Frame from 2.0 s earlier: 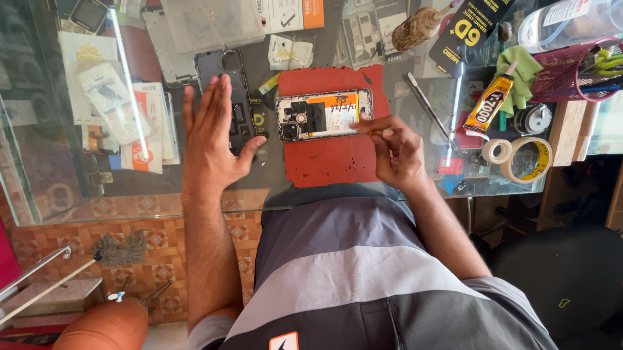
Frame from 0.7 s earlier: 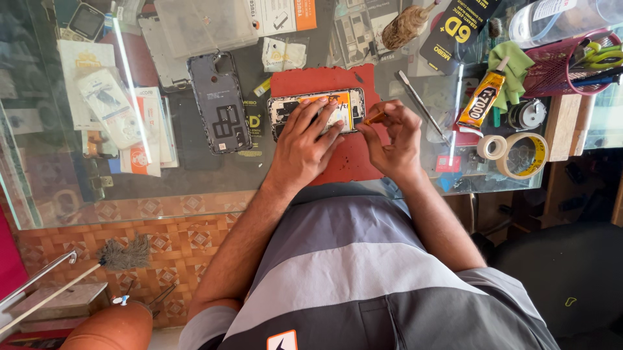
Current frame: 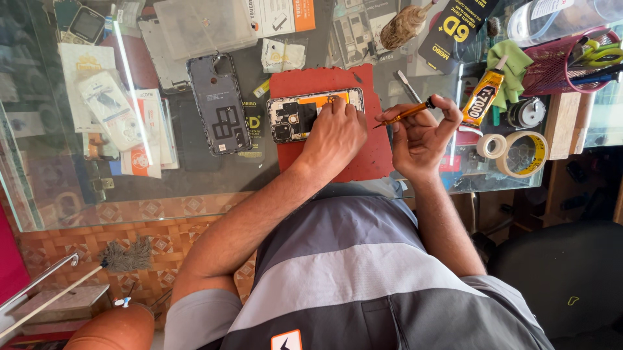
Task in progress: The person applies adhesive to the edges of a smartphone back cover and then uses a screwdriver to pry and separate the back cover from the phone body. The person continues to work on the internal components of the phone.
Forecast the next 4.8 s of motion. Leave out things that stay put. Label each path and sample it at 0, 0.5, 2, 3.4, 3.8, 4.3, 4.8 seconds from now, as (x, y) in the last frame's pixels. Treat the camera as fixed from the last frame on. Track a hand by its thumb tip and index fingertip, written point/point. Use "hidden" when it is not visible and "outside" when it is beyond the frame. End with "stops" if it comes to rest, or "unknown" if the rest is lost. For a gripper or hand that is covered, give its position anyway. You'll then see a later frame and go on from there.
orange precision screwdriver: (405, 114) (397, 114) (356, 104) (362, 104) (376, 97) (386, 82) (363, 87)
left hand: (348, 129)/(346, 124) (352, 125)/(347, 119) (211, 122)/(202, 112) (345, 137)/(341, 119) (343, 118)/(339, 109) (343, 108)/(340, 100) (246, 109)/(239, 107)
right hand: (397, 120)/(432, 97) (388, 123)/(424, 99) (349, 107)/(364, 97) (357, 112)/(375, 98) (374, 102)/(396, 85) (378, 93)/(416, 65) (360, 92)/(376, 76)

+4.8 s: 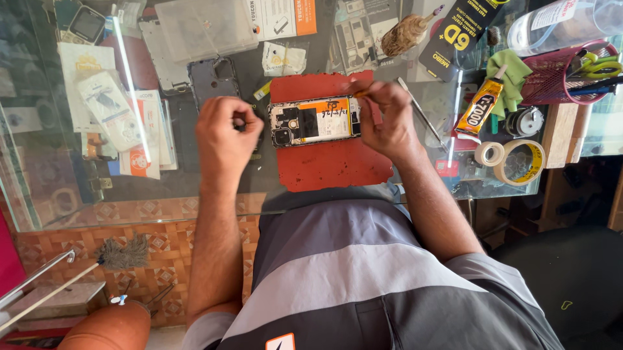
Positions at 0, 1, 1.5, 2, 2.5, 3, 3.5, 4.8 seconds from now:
orange precision screwdriver: (366, 92) (362, 88) (360, 92) (387, 86) (397, 88) (369, 96) (369, 91) (373, 89)
left hand: (249, 111)/(243, 110) (355, 140)/(349, 110) (352, 141)/(349, 111) (347, 107)/(346, 98) (346, 92)/(343, 89) (343, 124)/(338, 102) stops
right hand: (363, 96)/(379, 81) (356, 96)/(375, 73) (360, 100)/(371, 80) (381, 94)/(414, 66) (388, 98)/(422, 69) (368, 102)/(378, 87) (367, 96)/(380, 79) (360, 99)/(389, 73)

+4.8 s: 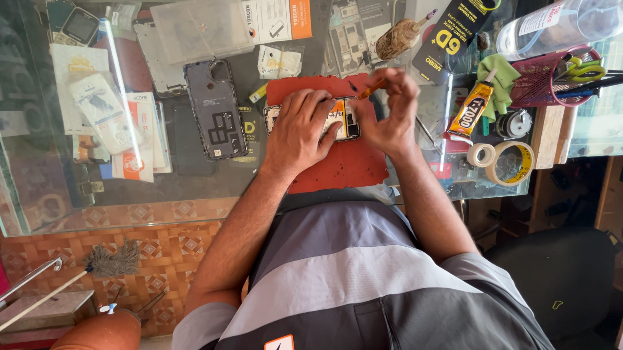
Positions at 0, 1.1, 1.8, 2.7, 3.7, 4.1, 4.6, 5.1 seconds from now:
orange precision screwdriver: (371, 88) (385, 103) (369, 100) (371, 99) (384, 98) (415, 102) (414, 104) (406, 106)
left hand: (337, 125)/(332, 101) (316, 106)/(310, 106) (245, 108)/(230, 96) (346, 141)/(344, 118) (349, 135)/(344, 117) (354, 110)/(353, 108) (349, 105)/(347, 102) (352, 103)/(348, 102)
right hand: (358, 99)/(387, 72) (375, 112)/(408, 93) (361, 105)/(378, 86) (362, 105)/(381, 85) (370, 108)/(405, 77) (395, 110)/(441, 87) (396, 111)/(441, 88) (389, 113)/(433, 86)

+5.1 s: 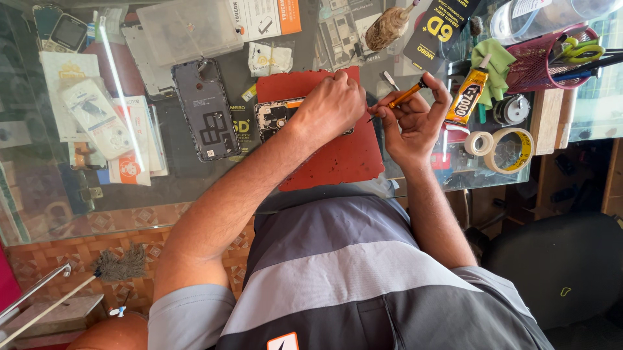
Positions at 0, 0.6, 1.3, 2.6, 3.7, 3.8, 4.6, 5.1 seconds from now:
orange precision screwdriver: (399, 99) (396, 102) (396, 100) (360, 113) (359, 115) (362, 111) (363, 110) (383, 103)
left hand: (345, 99)/(340, 97) (343, 113)/(341, 100) (344, 102)/(339, 101) (343, 134)/(337, 105) (341, 133)/(337, 103) (341, 133)/(337, 105) (344, 128)/(338, 109) (337, 121)/(331, 123)
right hand: (382, 107)/(426, 77) (378, 109)/(423, 81) (382, 107)/(425, 80) (360, 115)/(373, 103) (357, 122)/(364, 111) (350, 118)/(371, 101) (361, 114)/(381, 92) (374, 110)/(413, 87)

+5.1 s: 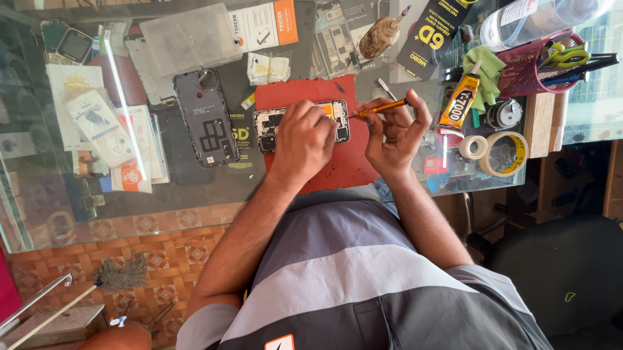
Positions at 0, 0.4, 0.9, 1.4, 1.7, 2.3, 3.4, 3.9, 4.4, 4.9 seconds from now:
orange precision screwdriver: (381, 108) (372, 103) (351, 109) (351, 110) (367, 106) (409, 99) (370, 123) (365, 126) (364, 124) (360, 130)
left hand: (336, 126)/(330, 127) (236, 115)/(232, 114) (233, 123)/(221, 115) (323, 135)/(318, 122) (340, 124)/(336, 117) (346, 106)/(340, 100) (203, 129)/(196, 124) (324, 141)/(308, 123) (338, 139)/(329, 124) (337, 139)/(328, 125)
right hand: (372, 115)/(408, 92) (366, 114)/(394, 96) (347, 111)/(363, 101) (351, 122)/(364, 107) (364, 112)/(387, 94) (391, 110)/(428, 88) (354, 132)/(382, 126) (357, 134)/(365, 129) (347, 135)/(369, 125) (359, 139)/(369, 131)

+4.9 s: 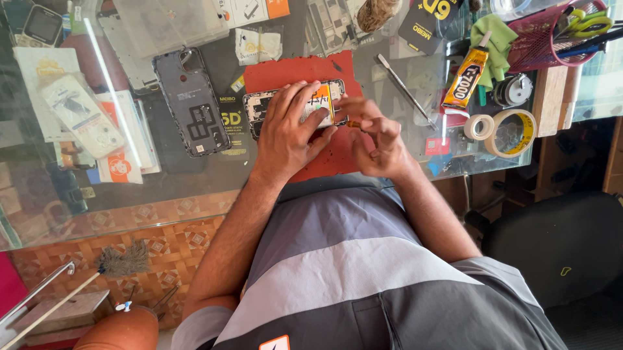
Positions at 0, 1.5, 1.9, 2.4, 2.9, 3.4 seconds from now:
opened smartphone with exposed battery: (296, 110) (294, 112) (294, 112) (299, 122) (294, 130) (229, 129)
orange precision screwdriver: (353, 124) (428, 74) (421, 75) (426, 80) (430, 86) (430, 86)
metal tweezers: (404, 88) (404, 88) (404, 88) (404, 88) (368, 88) (393, 72)
left hand: (332, 127)/(322, 112) (213, 119)/(209, 109) (292, 134)/(268, 91) (312, 139)/(291, 103) (297, 155)/(297, 102) (243, 139)/(236, 103)
right hand: (355, 127)/(366, 120) (421, 78)/(456, 45) (418, 76)/(449, 44) (402, 95)/(410, 86) (375, 98)/(377, 88) (384, 95)/(391, 80)

